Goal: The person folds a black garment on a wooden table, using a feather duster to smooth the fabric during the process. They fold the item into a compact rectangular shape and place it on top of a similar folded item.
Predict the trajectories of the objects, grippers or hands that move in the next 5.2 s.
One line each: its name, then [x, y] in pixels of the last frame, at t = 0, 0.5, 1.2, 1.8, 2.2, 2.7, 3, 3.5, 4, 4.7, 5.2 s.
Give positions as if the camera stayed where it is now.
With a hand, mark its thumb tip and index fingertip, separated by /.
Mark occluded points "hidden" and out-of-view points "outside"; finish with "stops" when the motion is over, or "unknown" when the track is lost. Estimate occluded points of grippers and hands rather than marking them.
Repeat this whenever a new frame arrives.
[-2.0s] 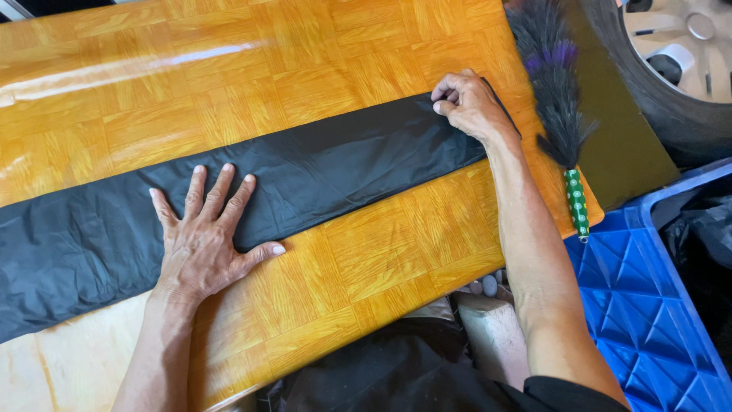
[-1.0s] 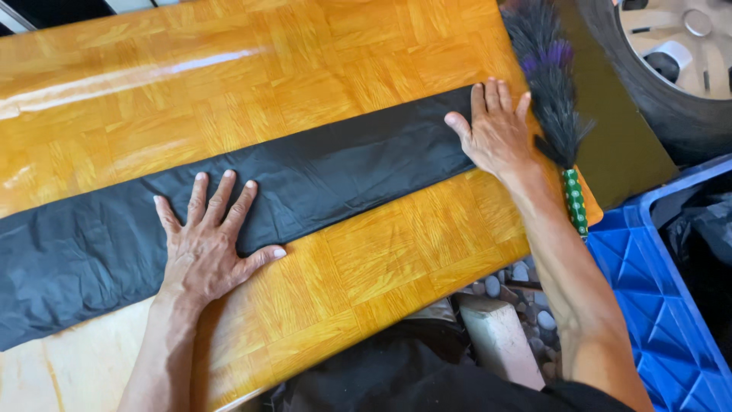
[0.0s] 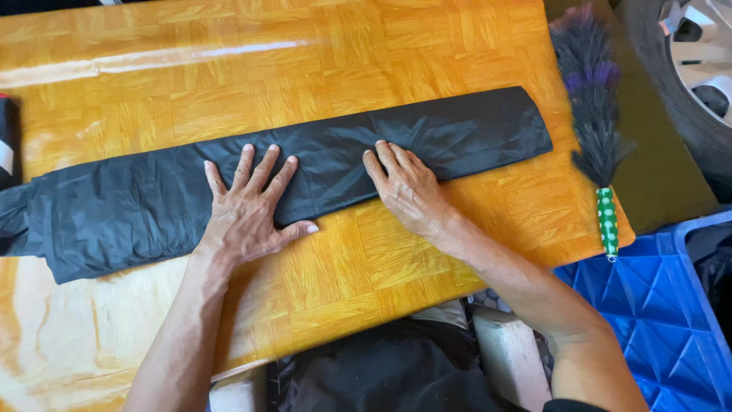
black folded garment: [272, 176] [279, 175] [290, 194] [284, 181] [287, 179] [286, 183] [282, 180] [285, 181] [280, 182] [287, 176] [293, 175]
left hand: [316, 230]/[295, 160] [241, 223]/[240, 181] [180, 169]/[175, 174] [195, 151]/[195, 148] [198, 146]/[190, 149] [198, 146]/[191, 148] [196, 150]/[190, 151] [195, 147]/[191, 147] [294, 164]/[280, 127] [264, 193]/[217, 155] [219, 181]/[177, 151]
right hand: [381, 175]/[366, 155] [406, 170]/[401, 166] [462, 99]/[445, 94] [332, 182]/[332, 129] [477, 116]/[491, 87] [467, 119]/[490, 90] [347, 152]/[373, 111] [370, 154]/[378, 109] [469, 126]/[490, 97] [410, 139]/[423, 106] [245, 193]/[231, 149]

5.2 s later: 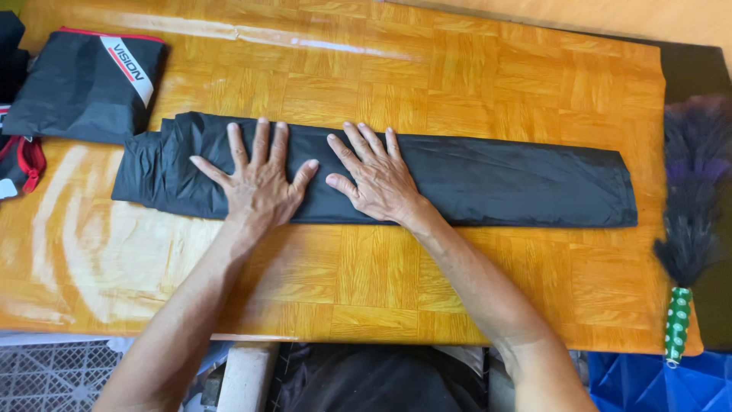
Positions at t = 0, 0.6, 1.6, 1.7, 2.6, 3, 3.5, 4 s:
left hand: [312, 163]/[284, 125] [267, 145]/[224, 117] [273, 141]/[214, 115] [274, 143]/[215, 115] [443, 190]/[432, 148] [437, 187]/[429, 149] [438, 187]/[433, 149] [459, 209]/[439, 149]
right hand: [328, 181]/[328, 137] [326, 186]/[331, 139] [496, 169]/[515, 132] [551, 168]/[571, 141] [572, 171]/[589, 148] [580, 175]/[631, 151] [604, 224]/[650, 224] [451, 265]/[473, 219]

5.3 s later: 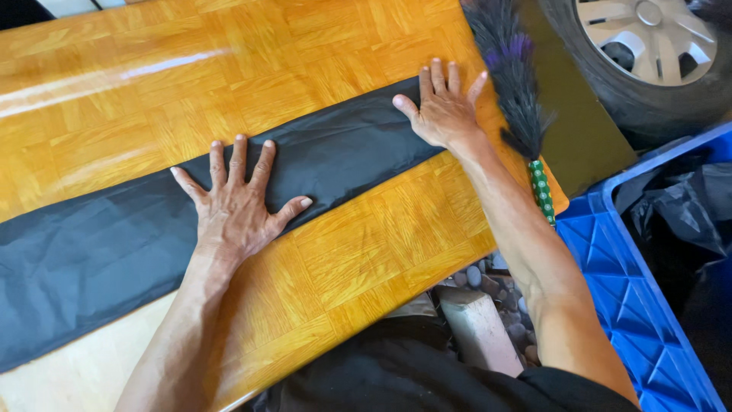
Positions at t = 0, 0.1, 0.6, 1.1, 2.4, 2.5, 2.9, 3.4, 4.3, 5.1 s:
black folded garment: [226, 208] [221, 209] [216, 211] [218, 210] [210, 212] [214, 213] [210, 216] [210, 213] [195, 220] [221, 207]
left hand: [308, 199]/[270, 143] [307, 199]/[270, 144] [363, 173]/[321, 117] [330, 200]/[290, 148] [166, 251]/[125, 216] [124, 266]/[79, 234] [97, 283]/[35, 253] [18, 314]/outside [71, 269]/outside [167, 218]/[77, 165]
right hand: [395, 94]/[425, 65] [370, 98]/[395, 56] [334, 124]/[335, 93] [331, 128]/[332, 94] [191, 255]/[172, 195] [195, 258]/[174, 195] [185, 268]/[138, 218] [185, 274]/[143, 221] [183, 272]/[145, 218] [378, 137]/[382, 95]

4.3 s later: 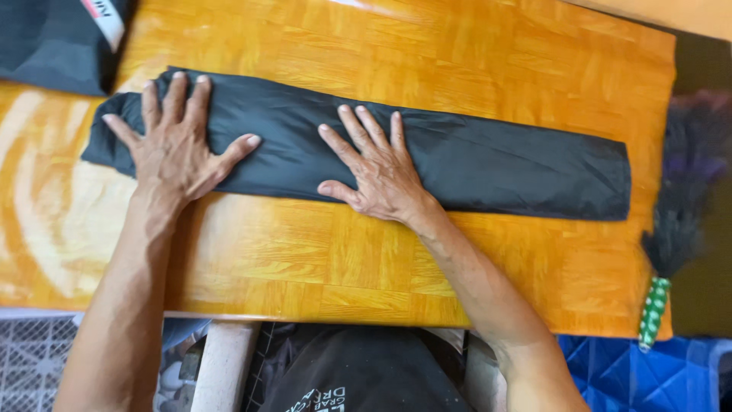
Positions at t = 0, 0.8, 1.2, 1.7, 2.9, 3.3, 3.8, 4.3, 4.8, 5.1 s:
black folded garment: [357, 153] [368, 153] [376, 154] [374, 151] [315, 147] [301, 146] [319, 146] [315, 148] [325, 149] [309, 150]
left hand: [259, 136]/[204, 77] [354, 140]/[316, 59] [525, 187]/[530, 158] [520, 189]/[542, 155] [473, 147]/[472, 112] [461, 144]/[472, 103] [466, 165]/[461, 159] [461, 179]/[464, 152] [416, 142]/[417, 129] [459, 173]/[466, 146]
right hand: [321, 189]/[322, 129] [533, 172]/[557, 138] [578, 170]/[653, 148] [574, 174]/[577, 172] [461, 158]/[486, 123] [446, 167]/[474, 132] [459, 178]/[487, 125] [402, 96]/[399, 59] [156, 15]/outside [315, 65]/[308, 32]

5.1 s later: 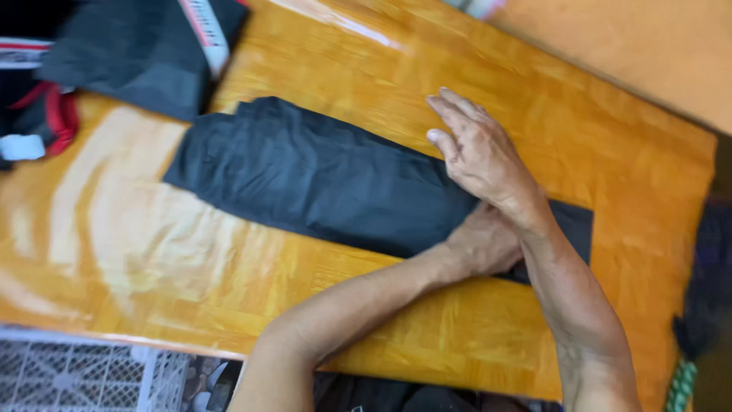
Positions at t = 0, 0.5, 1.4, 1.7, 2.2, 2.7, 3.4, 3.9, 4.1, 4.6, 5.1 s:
black folded garment: [377, 195] [388, 197] [410, 204] [410, 203] [402, 200] [413, 209] [418, 210] [416, 209] [416, 208] [426, 212] [414, 208]
black VISION pouch with red zipper: [143, 55] [143, 55] [155, 30] [270, 33] [543, 121] [588, 141] [590, 145] [588, 146] [591, 148] [586, 146] [579, 143]
left hand: [532, 247]/[542, 222] [526, 223]/[529, 216] [269, 27]/[253, 23] [367, 76]/[356, 48] [486, 168]/[498, 167] [526, 178]/[544, 171] [525, 179]/[545, 166] [516, 176]/[544, 172] [522, 173]/[547, 174] [532, 195]/[540, 169] [530, 188]/[538, 169]
right hand: [430, 133]/[427, 100] [537, 211]/[535, 189] [514, 215]/[525, 193] [513, 215]/[525, 192] [512, 210]/[528, 187] [521, 213]/[540, 197] [539, 252]/[565, 225] [537, 251]/[564, 224] [538, 252]/[564, 224] [538, 247]/[573, 214] [515, 248]/[546, 215]

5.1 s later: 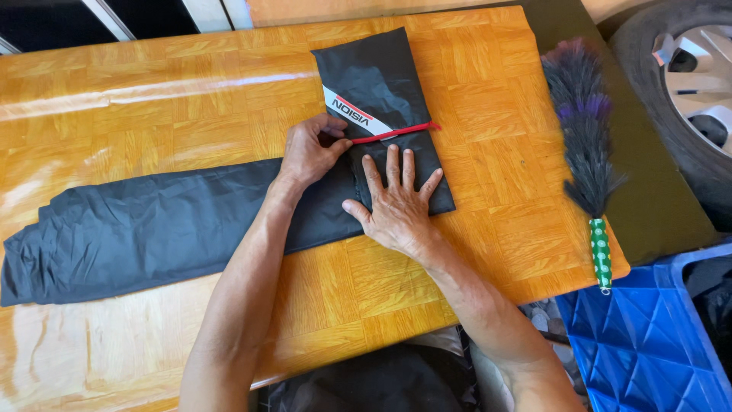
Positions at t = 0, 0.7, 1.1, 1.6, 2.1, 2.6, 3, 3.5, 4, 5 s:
black folded garment: [229, 217] [229, 217] [230, 216] [230, 217] [231, 216] [225, 215] [206, 219] [166, 230] [180, 225] [279, 205]
left hand: [350, 144]/[347, 125] [343, 131]/[346, 122] [343, 132]/[346, 123] [357, 154]/[360, 139] [360, 182]/[362, 166] [358, 181]/[359, 166] [355, 178]/[357, 166] [237, 98]/[276, 146] [292, 185]/[280, 143] [384, 179]/[356, 149]

